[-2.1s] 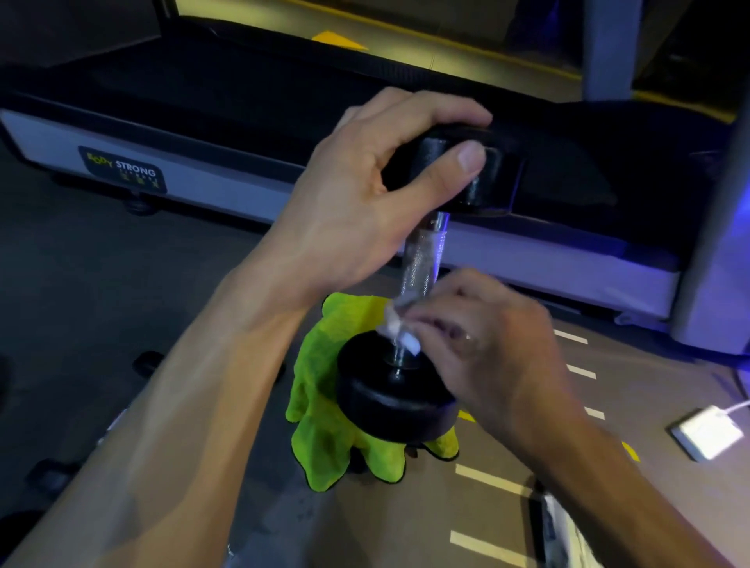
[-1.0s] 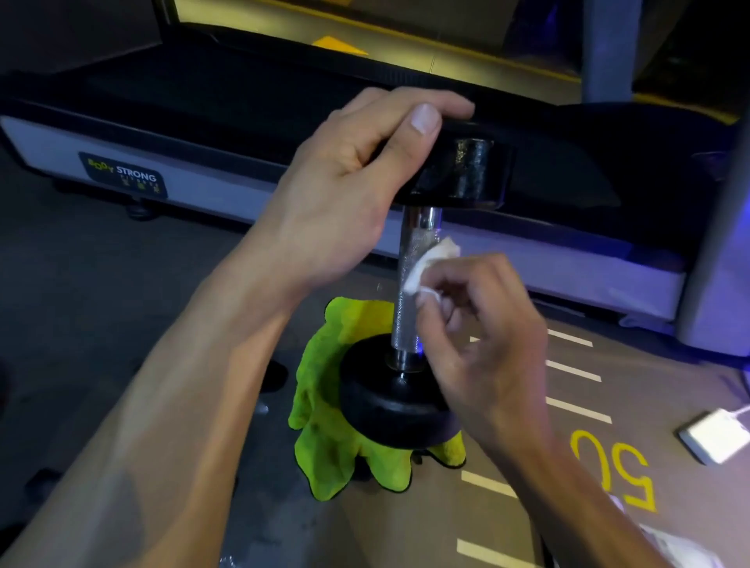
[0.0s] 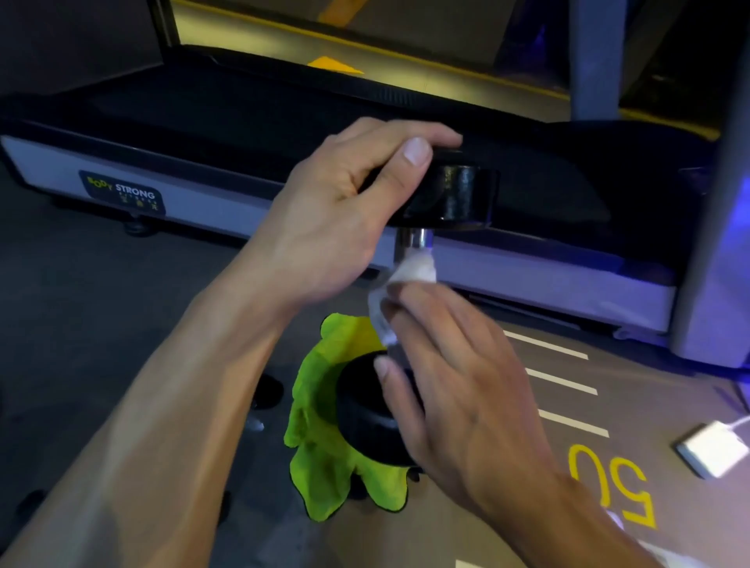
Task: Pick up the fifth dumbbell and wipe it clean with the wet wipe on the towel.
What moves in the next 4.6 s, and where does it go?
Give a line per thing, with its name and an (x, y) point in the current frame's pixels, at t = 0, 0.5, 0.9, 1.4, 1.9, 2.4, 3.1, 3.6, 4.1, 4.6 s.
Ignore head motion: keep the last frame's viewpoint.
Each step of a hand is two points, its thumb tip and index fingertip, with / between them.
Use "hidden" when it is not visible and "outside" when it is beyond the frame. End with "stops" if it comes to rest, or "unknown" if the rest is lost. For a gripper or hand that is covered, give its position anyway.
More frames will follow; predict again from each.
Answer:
black dumbbell with chrome handle: (409, 300) (412, 304) (417, 304) (422, 307) (413, 310) (406, 314) (389, 318) (395, 322) (389, 312) (394, 310)
white wet wipe: (400, 289) (399, 270) (390, 263) (391, 343) (395, 368) (402, 399) (388, 315) (377, 292) (367, 271) (394, 300)
left hand: (418, 139)/(459, 133) (424, 142)/(466, 136) (426, 146)/(466, 136) (446, 147)/(485, 139) (426, 153)/(464, 141) (389, 165)/(435, 153) (394, 192)/(410, 157) (409, 197)/(422, 160) (404, 183)/(416, 152) (415, 179)/(428, 149)
right hand: (385, 354)/(391, 309) (392, 329)/(402, 292) (379, 316)/(406, 279) (370, 406)/(393, 350) (379, 444)/(380, 377) (415, 418)/(398, 417) (404, 305)/(403, 310) (371, 410)/(362, 406) (382, 313)/(383, 306) (399, 328)/(383, 303)

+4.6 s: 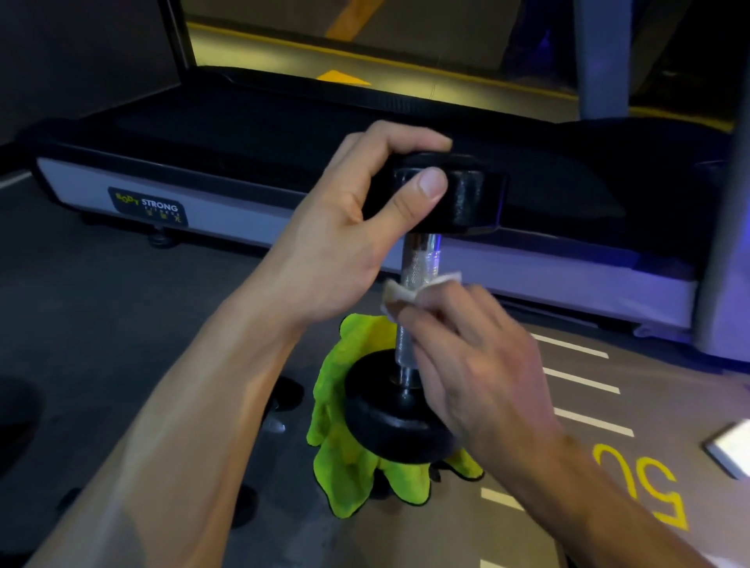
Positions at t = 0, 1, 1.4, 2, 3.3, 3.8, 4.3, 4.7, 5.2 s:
black dumbbell with chrome handle: (416, 301) (422, 301) (410, 302) (405, 310) (395, 301) (392, 299) (402, 310) (398, 306) (405, 314)
white wet wipe: (414, 294) (425, 250) (402, 365) (408, 380) (398, 280) (402, 369) (400, 386) (396, 385) (395, 327)
left hand: (433, 176)/(443, 149) (443, 176)/(452, 148) (411, 174)/(421, 151) (395, 184)/(411, 163) (391, 173)/(394, 154) (379, 172)/(382, 156) (394, 184)/(397, 163) (387, 173)/(386, 160) (452, 208)/(401, 164)
right hand: (419, 320)/(403, 297) (413, 323)/(420, 282) (396, 446)/(397, 385) (436, 392)/(398, 392) (384, 357)/(386, 296) (427, 419)/(393, 376) (418, 380)/(390, 404) (418, 400)/(385, 402) (383, 421)/(387, 337)

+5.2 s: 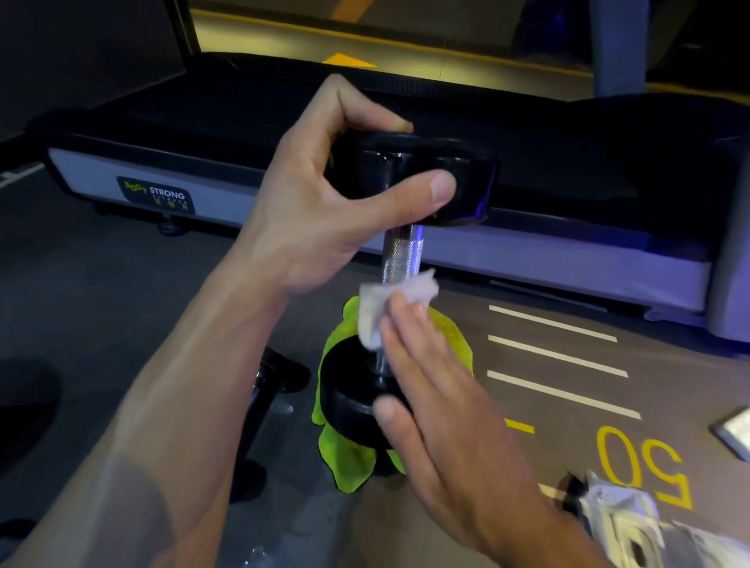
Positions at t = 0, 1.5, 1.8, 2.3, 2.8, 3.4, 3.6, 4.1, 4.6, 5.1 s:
black dumbbell with chrome handle: (398, 288) (375, 284) (371, 291) (396, 291) (394, 292) (393, 297) (393, 295) (388, 287) (391, 289) (399, 291)
white wet wipe: (391, 303) (374, 242) (397, 320) (409, 356) (428, 336) (368, 336) (384, 344) (399, 358) (391, 340) (401, 349)
left hand: (443, 179)/(393, 137) (384, 166)/(342, 133) (392, 176)/(349, 136) (456, 181)/(397, 145) (459, 181)/(397, 141) (456, 185)/(395, 144) (455, 188)/(393, 143) (442, 171)/(377, 135) (444, 175)/(383, 138) (459, 178)/(396, 139)
right hand: (379, 394)/(384, 314) (290, 306)/(345, 232) (402, 302)/(399, 301) (420, 367)/(420, 308) (440, 309)/(415, 305) (448, 231)/(350, 318) (430, 219)/(349, 287) (402, 368)/(385, 309) (379, 335)/(373, 327) (384, 366)/(394, 339)

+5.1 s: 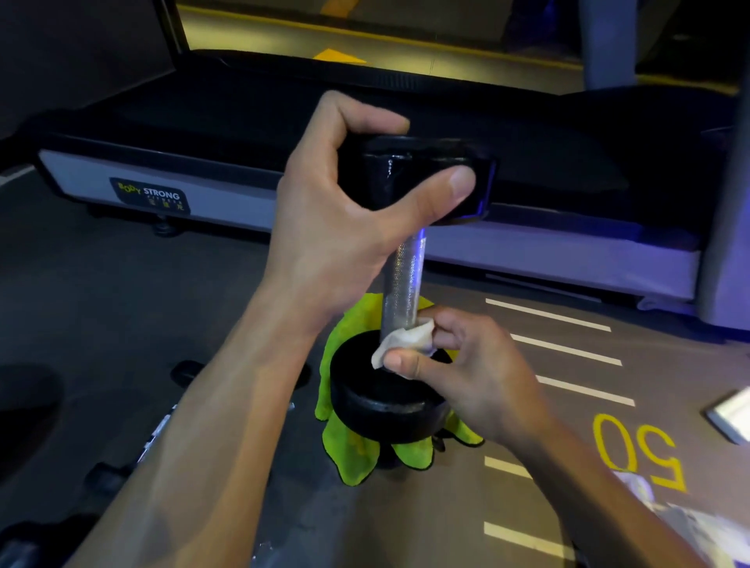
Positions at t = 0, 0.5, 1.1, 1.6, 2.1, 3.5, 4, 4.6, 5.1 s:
black dumbbell with chrome handle: (402, 285) (398, 281) (391, 282) (390, 284) (389, 277) (390, 287) stops
white wet wipe: (403, 342) (397, 331) (413, 304) (378, 309) (383, 298) hidden hidden hidden (377, 260)
left hand: (459, 174)/(396, 137) (445, 166)/(384, 133) (436, 166)/(378, 133) (436, 170)/(378, 134) (430, 158)/(368, 133) (446, 176)/(381, 138) (443, 173)/(380, 138) (436, 177)/(372, 138) (356, 129)/(386, 145)
right hand: (387, 359)/(396, 333) (363, 341)/(386, 304) (427, 322)/(392, 325) (413, 290)/(371, 310) (376, 303)/(377, 296) unknown

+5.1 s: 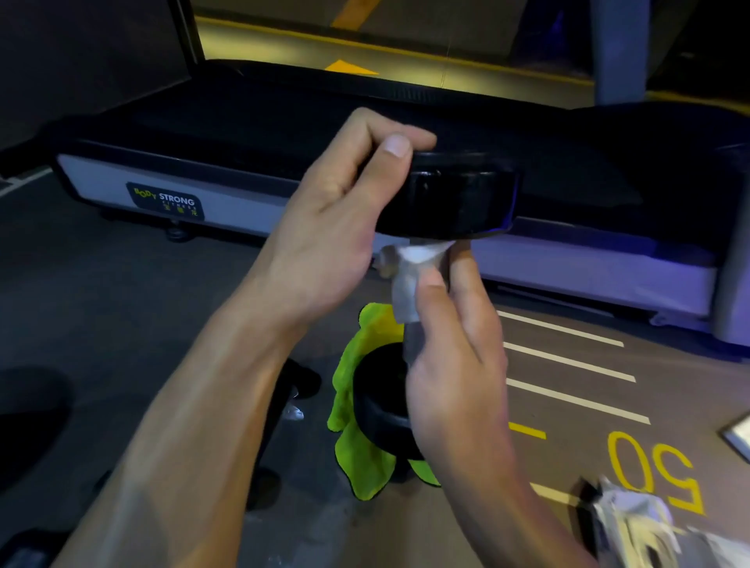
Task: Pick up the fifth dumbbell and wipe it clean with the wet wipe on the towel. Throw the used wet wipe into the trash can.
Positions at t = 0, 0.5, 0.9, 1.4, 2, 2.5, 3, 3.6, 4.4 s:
black dumbbell with chrome handle: (424, 300) (429, 299) (429, 297) (433, 298) (432, 300) (372, 292) (158, 360) (52, 415) (60, 418)
white wet wipe: (411, 274) (415, 267) (409, 253) (433, 296) (436, 354) (403, 353) (266, 373) (179, 459) (165, 440)
left hand: (398, 144)/(427, 160) (424, 147)/(436, 153) (420, 146)/(435, 154) (427, 148)/(444, 154) (412, 150)/(436, 151) (389, 306)/(393, 307) (164, 351)/(198, 351) (66, 410)/(39, 435) (133, 437)/(143, 435)
right hand: (431, 269)/(430, 215) (434, 251)/(398, 261) (431, 245)/(423, 232) (443, 258)/(407, 296) (423, 386)/(405, 338) (377, 364)/(365, 342) (270, 375)/(235, 364) (185, 450)/(179, 445) (180, 421)/(173, 418)

